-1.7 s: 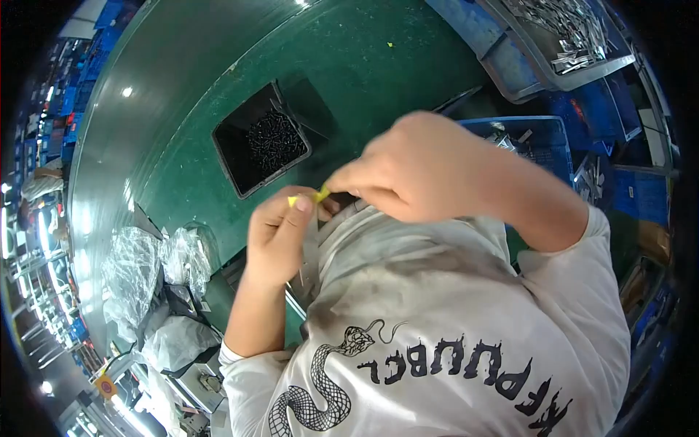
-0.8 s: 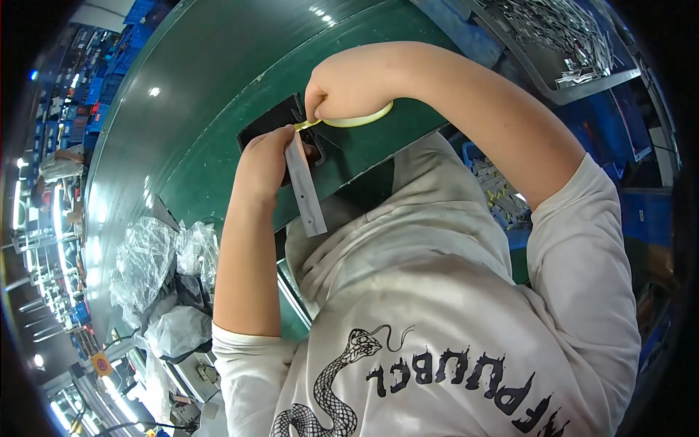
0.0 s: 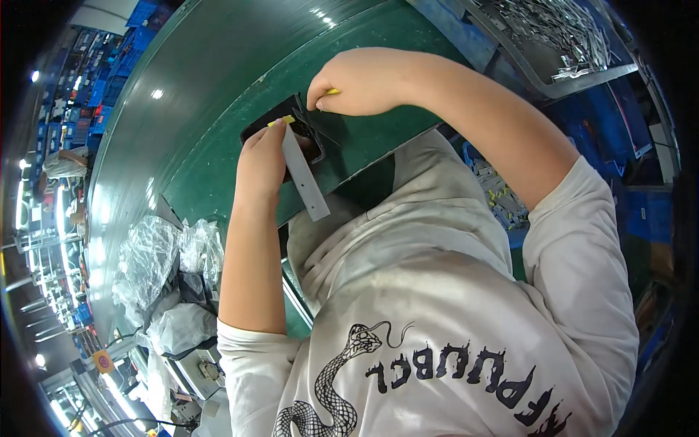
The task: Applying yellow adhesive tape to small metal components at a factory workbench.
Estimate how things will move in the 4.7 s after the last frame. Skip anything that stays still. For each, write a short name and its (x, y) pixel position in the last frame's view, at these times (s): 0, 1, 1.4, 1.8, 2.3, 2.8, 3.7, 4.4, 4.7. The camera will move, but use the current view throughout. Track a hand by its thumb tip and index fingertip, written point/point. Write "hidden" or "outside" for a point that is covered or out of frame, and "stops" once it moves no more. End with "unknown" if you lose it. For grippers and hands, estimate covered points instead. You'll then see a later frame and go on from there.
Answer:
yellow tape roll: (341, 94) (375, 114) stops
flat metal strip: (301, 170) (325, 223) (321, 235) (410, 214) hidden hidden hidden hidden hidden
flat metal strip: hidden hidden hidden hidden hidden hidden hidden outside (354, 200)
left hand: (280, 119)/(299, 136) (273, 187)/(328, 189) (286, 220)/(319, 220) (398, 245)/(384, 183) (359, 234)/(351, 224) (362, 230)/(351, 224) (364, 232)/(352, 224) (361, 230)/(358, 213) (352, 235)/(355, 195)
right hand: (328, 104)/(318, 107) (381, 235)/(363, 201) (348, 270)/(359, 257) (419, 205)/(417, 199) (606, 103)/(609, 102) (492, 8)/(492, 7) (493, 7)/(496, 7) outside (357, 192)/(364, 184)

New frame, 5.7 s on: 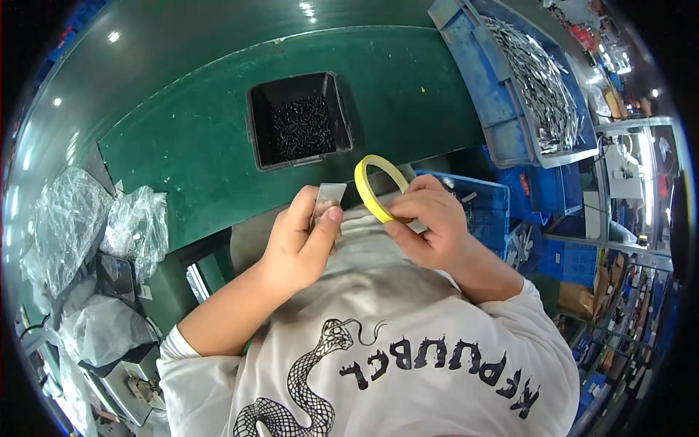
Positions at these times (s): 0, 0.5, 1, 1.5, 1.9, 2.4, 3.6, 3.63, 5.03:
yellow tape roll: (382, 189) (379, 189) (379, 191) (372, 195) (371, 200) (369, 202) (377, 196) stops
flat metal strip: (328, 204) (336, 212) (337, 215) (334, 209) (328, 217) (340, 227) (318, 221) stops
left hand: (337, 211)/(333, 213) (345, 217)/(339, 220) (347, 221)/(345, 221) (345, 219)/(338, 221) (347, 210)/(330, 223) (345, 226)/(337, 250) (328, 203)/(324, 202) (328, 204)/(324, 202) (313, 191)/(318, 191)
right hand: (385, 225)/(391, 216) (379, 227)/(385, 215) (378, 226)/(384, 213) (373, 229)/(377, 217) (365, 237)/(369, 224) (372, 237)/(374, 222) (378, 222)/(357, 204) stops

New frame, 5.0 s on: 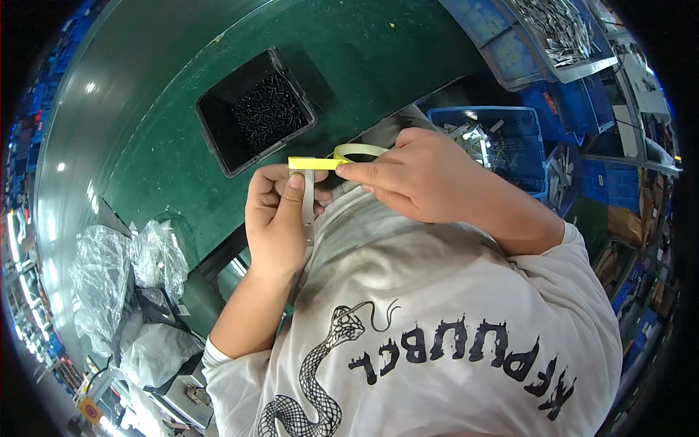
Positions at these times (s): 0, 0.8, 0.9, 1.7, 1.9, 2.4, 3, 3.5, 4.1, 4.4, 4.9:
yellow tape roll: (363, 158) (368, 142) (357, 118) (338, 71) (353, 81) (357, 86) stops
flat metal strip: (307, 205) (313, 211) (314, 188) (296, 134) (288, 187) (312, 212) (471, 158) hidden hidden hidden hidden
left hand: (295, 175)/(302, 172) (308, 168)/(308, 172) (296, 150)/(296, 158) (238, 90)/(249, 99) (208, 135)/(228, 129) (250, 154)/(285, 147) (407, 225)/(388, 124) (325, 208)/(321, 189) (333, 209)/(321, 199) (334, 209)/(322, 201) (339, 207)/(325, 199)
right hand: (373, 190)/(344, 169) (380, 166)/(352, 159) (375, 144)/(346, 138) (346, 101)/(319, 94) (372, 123)/(341, 110) (384, 177)/(364, 149) (454, 181)/(448, 165) (579, 75)/(581, 72) (476, 16)/(481, 17) (499, 6)/(509, 6) outside

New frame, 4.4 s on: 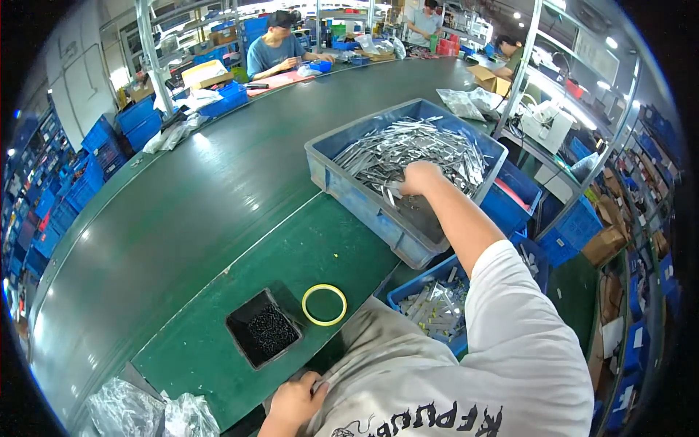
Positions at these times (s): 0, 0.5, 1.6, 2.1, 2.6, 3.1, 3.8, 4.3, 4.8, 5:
yellow tape roll: (324, 305) (324, 305) (324, 305) (324, 305) (324, 305) (329, 309) (329, 355) stops
flat metal strip: hidden (392, 177) (390, 195) (349, 283) (320, 372) (303, 369) (291, 383) (295, 382) (297, 387) (292, 385)
left hand: (327, 387)/(317, 383) (330, 384)/(319, 382) (330, 387)/(317, 382) (331, 391)/(319, 382) (329, 383)/(320, 376) (320, 373)/(315, 367) (322, 381)/(313, 377) (322, 382)/(317, 380) (323, 385)/(321, 384) (314, 381)/(309, 377)
right hand: (404, 192)/(412, 185) (402, 173)/(408, 167) (399, 206)/(402, 198) (382, 293)/(372, 275) (332, 369)/(326, 355) (345, 327)/(343, 323) (349, 376)/(342, 374) stops

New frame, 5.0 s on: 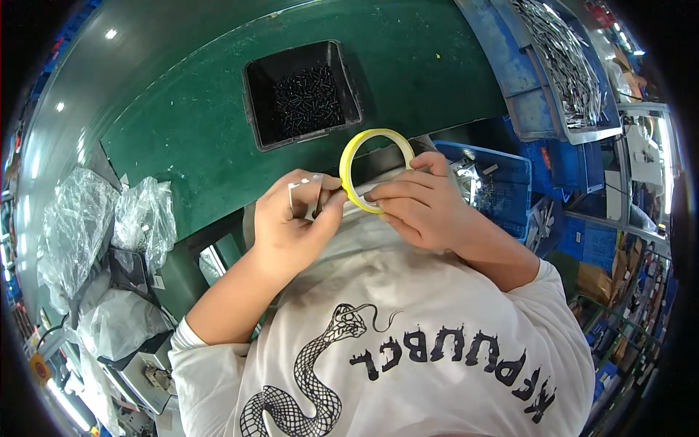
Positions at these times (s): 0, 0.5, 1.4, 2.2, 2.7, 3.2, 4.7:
yellow tape roll: (377, 170) (378, 176) (389, 179) (377, 192) (379, 198) (379, 199) (400, 172)
flat metal strip: (304, 194) (324, 204) (342, 219) (347, 198) (352, 207) (352, 206) (347, 186)
left hand: (338, 199)/(336, 191) (333, 199)/(333, 190) (351, 228)/(349, 219) (360, 214)/(351, 192) (359, 225)/(351, 199) (356, 224)/(348, 198) (343, 198)/(351, 159)
right hand: (386, 214)/(383, 208) (384, 216)/(383, 213) (375, 221)/(363, 201) (376, 201)/(381, 199) (376, 209)/(381, 204) (376, 206)/(382, 203) (400, 201)/(376, 173)

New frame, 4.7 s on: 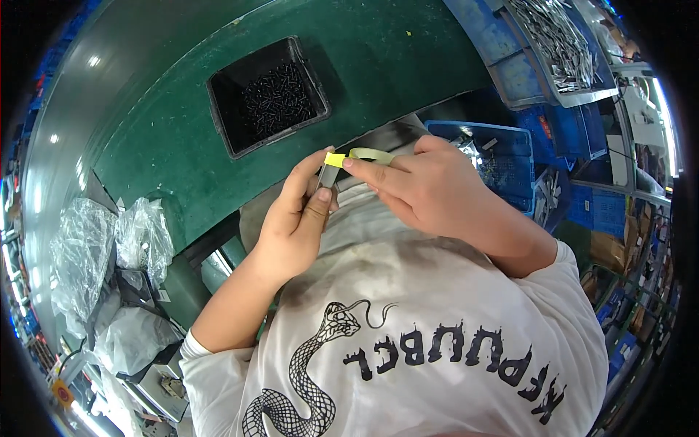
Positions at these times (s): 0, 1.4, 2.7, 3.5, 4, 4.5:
yellow tape roll: (374, 161) (385, 154) hidden (376, 69) stops
flat metal strip: (328, 180) (316, 184) (282, 155) (258, 167) (377, 189) hidden
left hand: (325, 193)/(328, 153) (312, 186)/(319, 168) (278, 74)/(280, 91) (243, 81)/(254, 99) (395, 177)/(390, 169) (316, 201)/(313, 164)
right hand: (384, 189)/(354, 163) (386, 184)/(358, 161) (339, 75)/(322, 76) (363, 103)/(340, 90) (385, 236)/(366, 202) (530, 173)/(531, 162)

